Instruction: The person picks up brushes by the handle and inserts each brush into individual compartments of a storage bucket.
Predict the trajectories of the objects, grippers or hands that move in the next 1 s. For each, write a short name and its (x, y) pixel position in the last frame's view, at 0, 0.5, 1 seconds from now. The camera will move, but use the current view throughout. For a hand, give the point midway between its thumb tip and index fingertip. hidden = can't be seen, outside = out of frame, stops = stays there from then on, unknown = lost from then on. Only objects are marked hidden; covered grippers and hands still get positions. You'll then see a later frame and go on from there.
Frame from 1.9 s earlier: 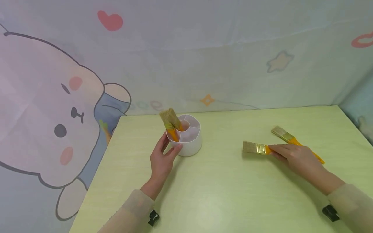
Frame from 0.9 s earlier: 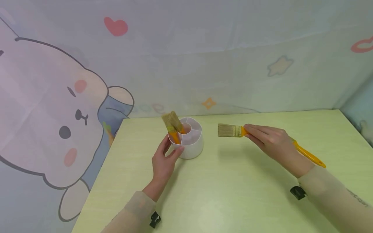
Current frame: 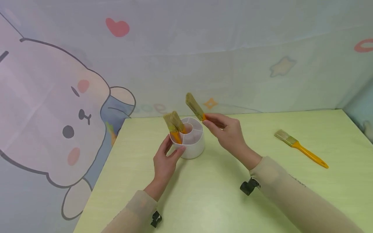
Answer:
paintbrush with orange handle: (203, 117) (189, 116) (188, 121)
right hand: (202, 121) (188, 118) (187, 123)

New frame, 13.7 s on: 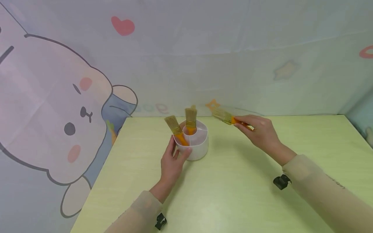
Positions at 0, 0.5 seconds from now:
paintbrush with orange handle: (234, 120) (212, 119)
right hand: (230, 123) (208, 121)

